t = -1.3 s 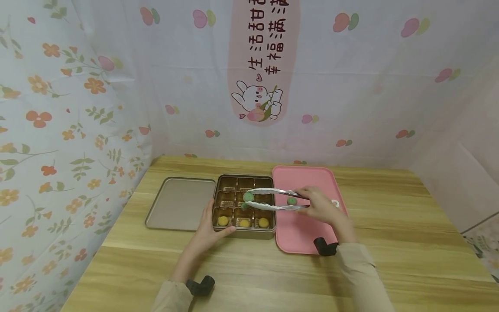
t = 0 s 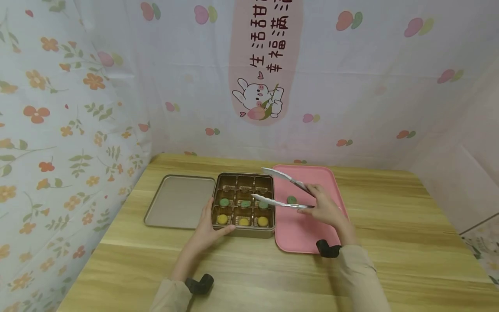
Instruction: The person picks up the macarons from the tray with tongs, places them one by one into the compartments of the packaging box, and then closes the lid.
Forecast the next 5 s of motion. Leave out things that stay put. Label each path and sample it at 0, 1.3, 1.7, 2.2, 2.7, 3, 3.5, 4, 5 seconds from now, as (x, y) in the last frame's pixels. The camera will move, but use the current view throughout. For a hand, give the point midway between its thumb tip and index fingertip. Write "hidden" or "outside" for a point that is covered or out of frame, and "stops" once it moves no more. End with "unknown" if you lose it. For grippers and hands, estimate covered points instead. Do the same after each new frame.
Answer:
metal tongs with white tips: (295, 194) (326, 208) (327, 212) (327, 209) (320, 201) (308, 195) (297, 189) (295, 187) (333, 187)
green macaron: (292, 200) (292, 200) (293, 201) (293, 197) (287, 190) (277, 185) (265, 181) (262, 189) (262, 189)
right hand: (303, 198) (335, 214) (335, 218) (336, 215) (331, 206) (320, 199) (307, 193) (303, 190) (343, 194)

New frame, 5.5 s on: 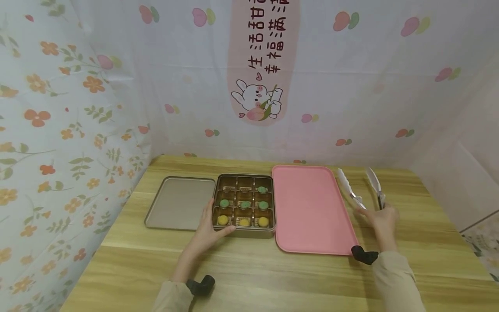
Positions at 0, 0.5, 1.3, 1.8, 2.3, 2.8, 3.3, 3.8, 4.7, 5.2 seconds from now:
metal tongs with white tips: (369, 199) (369, 205) (370, 212) stops
square metal box lid: (181, 203) (181, 203) (181, 203) (181, 203) (181, 203) (181, 203) (180, 203) (181, 203) (171, 197) (199, 192)
right hand: (372, 209) (373, 217) (334, 188) (284, 175) (236, 173) (207, 179) (196, 195) (202, 199) (203, 185) (234, 180)

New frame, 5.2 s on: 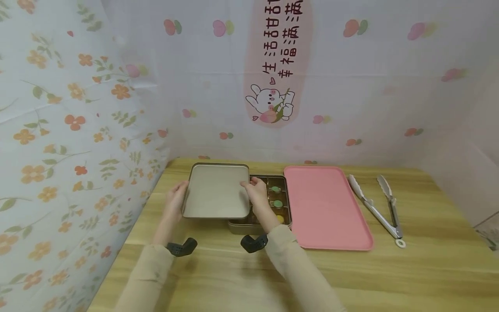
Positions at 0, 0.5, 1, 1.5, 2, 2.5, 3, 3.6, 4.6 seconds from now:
square metal box lid: (217, 191) (244, 190) (262, 192) (267, 194) (270, 174) (277, 179) (273, 187) (268, 187) (260, 197)
left hand: (189, 182) (215, 179) (233, 185) (238, 186) (238, 175) (238, 182) (239, 186) (237, 182) (234, 189)
right hand: (249, 180) (277, 182) (294, 185) (299, 184) (308, 171) (314, 175) (306, 182) (301, 183) (289, 193)

